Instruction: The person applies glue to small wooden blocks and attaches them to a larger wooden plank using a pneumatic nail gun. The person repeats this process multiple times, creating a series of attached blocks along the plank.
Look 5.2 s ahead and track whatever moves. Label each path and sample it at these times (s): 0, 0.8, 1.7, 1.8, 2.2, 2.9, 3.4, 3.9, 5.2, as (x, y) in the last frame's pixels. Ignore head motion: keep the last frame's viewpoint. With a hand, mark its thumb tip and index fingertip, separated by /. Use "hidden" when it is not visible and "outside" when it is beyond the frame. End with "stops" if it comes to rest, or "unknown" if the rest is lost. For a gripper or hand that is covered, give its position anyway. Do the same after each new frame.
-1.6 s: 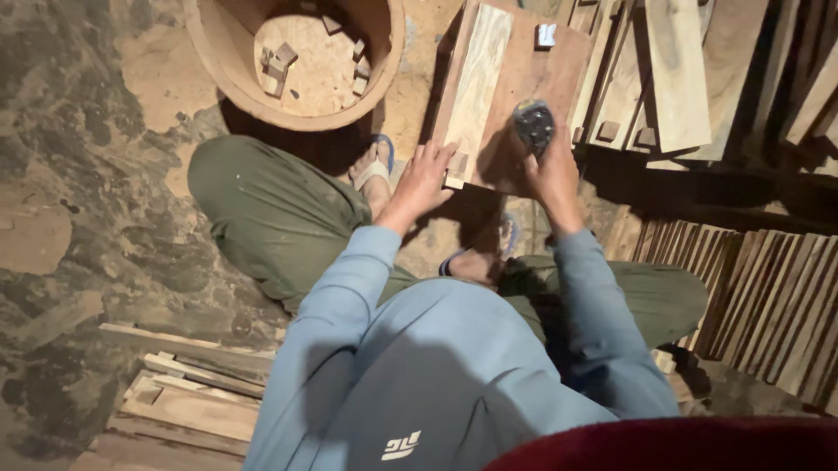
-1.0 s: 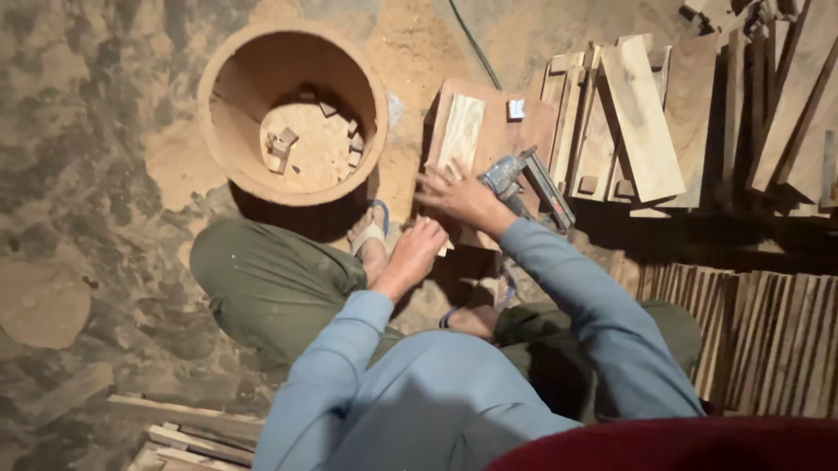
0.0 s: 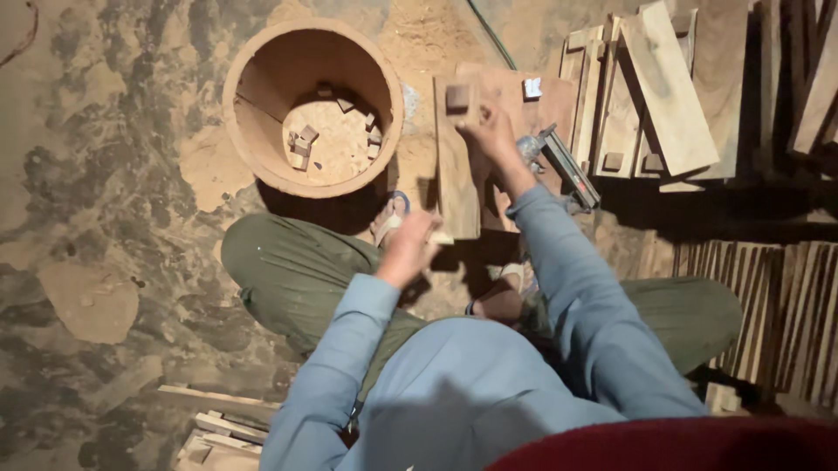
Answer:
pale plank with attached blocks: (457, 164) (465, 162) (469, 148) (469, 146) (471, 146) (469, 147) (468, 140) (471, 142) (472, 148)
small square wooden block: (457, 98) (480, 92) stops
small glue-coated wooden block: (532, 89) (532, 89) (532, 89) (533, 88) (515, 120) (482, 202) (472, 206) (462, 210) (462, 213)
pale wooden spacer block: (441, 238) (453, 242) (459, 231) (459, 229) (462, 229) (462, 229) (452, 230) (461, 230) (460, 231)
left hand: (438, 243)/(438, 220) (446, 249)/(456, 229) (455, 238)/(457, 214) (454, 238)/(457, 209) (454, 236)/(457, 201) (457, 236)/(455, 196) (457, 235)/(450, 188) (459, 233)/(454, 191) (457, 240)/(460, 197)
right hand: (452, 116)/(461, 90) (525, 218)/(535, 205) (528, 100)/(554, 85) (516, 90)/(548, 73) (512, 122)/(509, 107) (482, 206)/(484, 188) (460, 213)/(463, 199) (465, 208)/(467, 201) (476, 216)/(462, 208)

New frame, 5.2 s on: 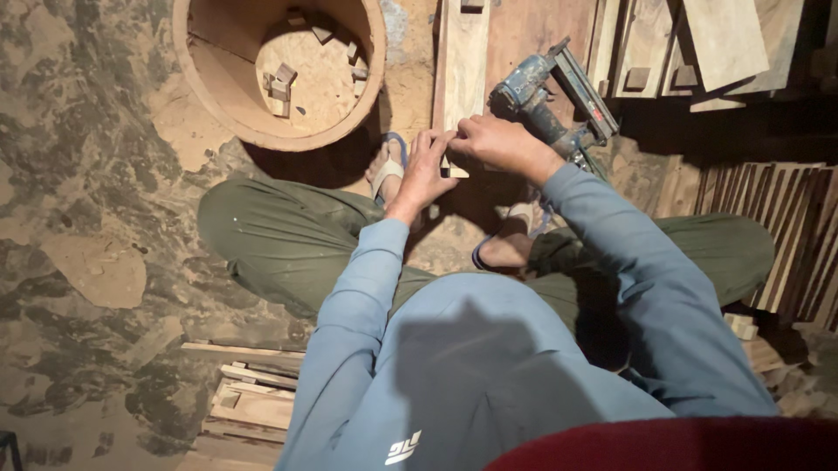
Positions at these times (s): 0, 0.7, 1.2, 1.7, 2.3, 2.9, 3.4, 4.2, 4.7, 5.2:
blue pneumatic nail gun: (547, 99) (540, 94) (507, 145) (498, 156) (495, 154) (549, 78) (549, 88) stops
pale plank with attached blocks: (465, 72) (466, 70) (466, 70) (467, 69) (465, 69) (464, 73) (464, 82) (716, 236) hidden hidden
pale wooden spacer block: (457, 171) (460, 170) (461, 169) (460, 169) (457, 168) (465, 169) (450, 177) (400, 158) (425, 162) (425, 171)
left hand: (454, 181)/(454, 133) (454, 178)/(457, 136) (457, 176)/(458, 134) (457, 175)/(459, 135) (457, 171)/(458, 135) (454, 171)/(465, 153) (459, 187)/(441, 174) (408, 156)/(400, 133) (435, 164)/(424, 145) (435, 170)/(426, 152)
right hand: (473, 153)/(456, 145) (524, 120)/(547, 67) (517, 167)/(517, 126) (507, 180)/(510, 140) (503, 182)/(502, 140) (530, 102)/(539, 56) (469, 154)/(458, 157) (609, 344)/(614, 306) (801, 434)/(782, 423) (722, 295)/(723, 305)

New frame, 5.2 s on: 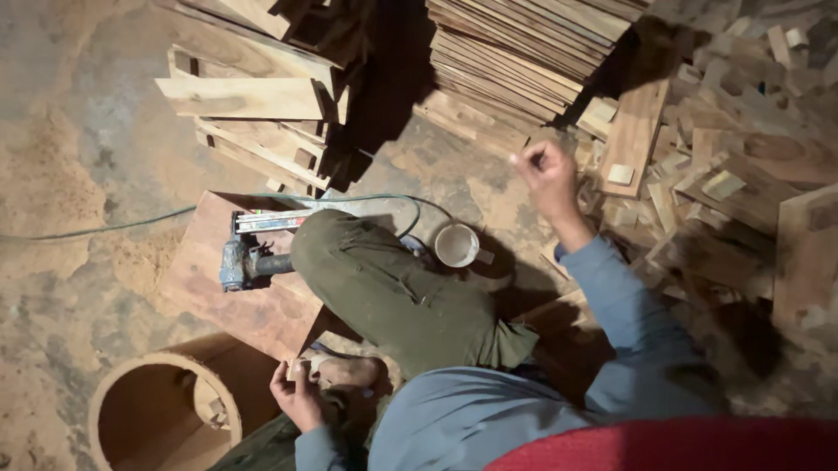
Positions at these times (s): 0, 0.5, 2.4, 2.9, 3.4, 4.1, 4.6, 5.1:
pale wooden spacer block: (297, 370) (306, 363) (319, 358) (319, 359) (325, 357) hidden hidden hidden
plain wooden plank: hidden hidden hidden hidden hidden (272, 173) (123, 289) (254, 351)
pale plank with small knots: hidden hidden hidden hidden (453, 133) (453, 133) (460, 117) (469, 124)
left hand: (297, 364)/(284, 361) (305, 361)/(297, 353) (337, 346)/(328, 340) (336, 345)/(328, 339) (337, 342)/(328, 337) (330, 172)/(342, 176) (105, 293)/(121, 290) (245, 354)/(252, 366)
right hand: (513, 158)/(523, 163) (578, 82)/(593, 87) unknown

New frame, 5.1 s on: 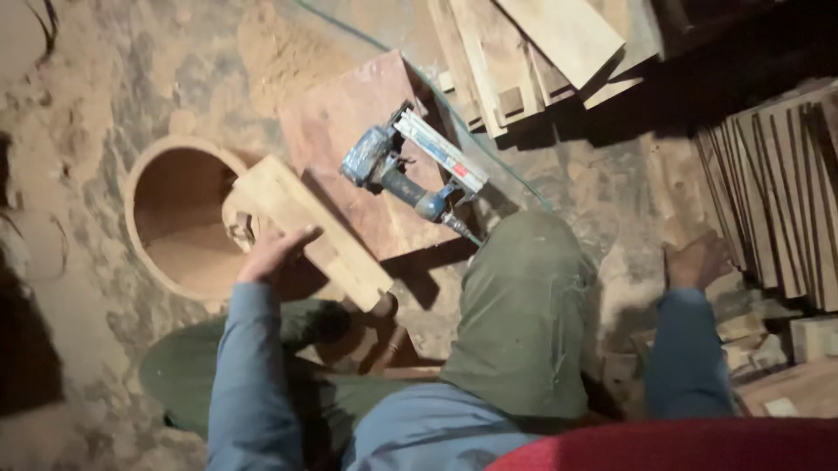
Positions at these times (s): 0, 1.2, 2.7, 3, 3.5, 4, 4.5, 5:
plain wooden plank: (314, 233) (365, 202) (326, 208) hidden hidden hidden (331, 195) (331, 195)
pale plank with small knots: (681, 209) (637, 248) (336, 215) (342, 204) (341, 195) (327, 204) (339, 191) (339, 191)
left hand: (306, 231)/(303, 243) (336, 193)/(323, 186) (367, 297)/(335, 257) (360, 280)/(343, 247) (355, 273)/(334, 235) (334, 262)/(326, 235) (298, 231)/(300, 232) (240, 202)/(221, 195)
right hand: (651, 227)/(714, 211) (663, 329)/(606, 293) (379, 293)/(361, 260) (376, 291)/(359, 262) (373, 279)/(359, 254) (346, 304)/(335, 272) (360, 259)/(354, 236) (362, 257)/(354, 213)

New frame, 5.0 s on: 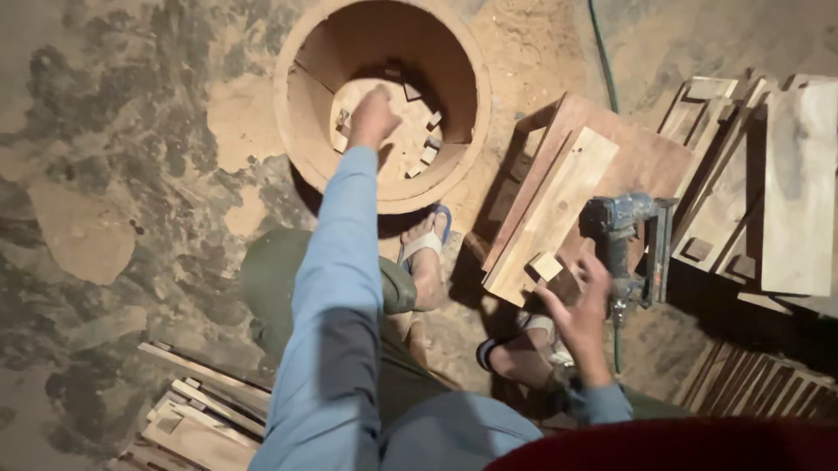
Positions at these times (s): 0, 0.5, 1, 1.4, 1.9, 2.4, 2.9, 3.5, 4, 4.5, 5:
stack of small wooden blocks: hidden (428, 123) (406, 103) hidden hidden hidden hidden hidden hidden hidden (607, 369)
left hand: (403, 114)/(389, 89) (437, 113)/(430, 89) (419, 79)/(418, 80) (374, 96)/(372, 88) (362, 114)/(367, 109) (357, 123)/(360, 119) (361, 104)/(372, 92) (375, 101)/(377, 98) (587, 186)/(612, 169) (573, 188)/(610, 139) (611, 330)/(619, 298)
right hand: (543, 291)/(583, 258) (659, 364)/(674, 353) (635, 353)/(651, 342) (632, 353)/(642, 347) (629, 349)/(641, 346) (626, 354)/(638, 350) (622, 355)/(634, 347) (631, 357)/(637, 355) (628, 361)/(636, 356) (633, 400)/(645, 389) (601, 391)/(638, 378)

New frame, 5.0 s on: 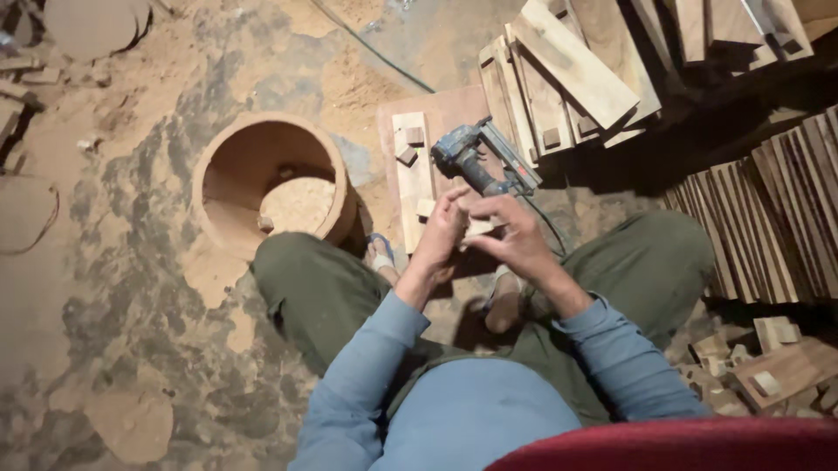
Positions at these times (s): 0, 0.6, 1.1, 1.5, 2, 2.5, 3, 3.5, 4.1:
stack of small wooden blocks: (474, 226) (462, 220) (473, 213) (479, 213) (512, 225) (607, 191) (604, 199) (611, 210) (609, 211)
thin glue spreader stick: hidden hidden hidden hidden hidden (590, 310) (577, 304) (564, 310) (618, 242)
left hand: (454, 200)/(465, 184) (436, 191)/(444, 177) (474, 217)/(462, 179) (479, 215)/(473, 180) (489, 234)/(519, 174) (601, 207)/(604, 165) (605, 219)/(600, 175) (604, 222)/(611, 185) (601, 225)/(606, 179)
right hand: (469, 239)/(475, 209) (457, 237)/(461, 210) (474, 232)/(478, 196) (480, 235)/(488, 198) (509, 244)/(514, 204) (600, 294)/(605, 295) (580, 318)/(577, 313) (571, 317)/(565, 312) (640, 278)/(642, 259)

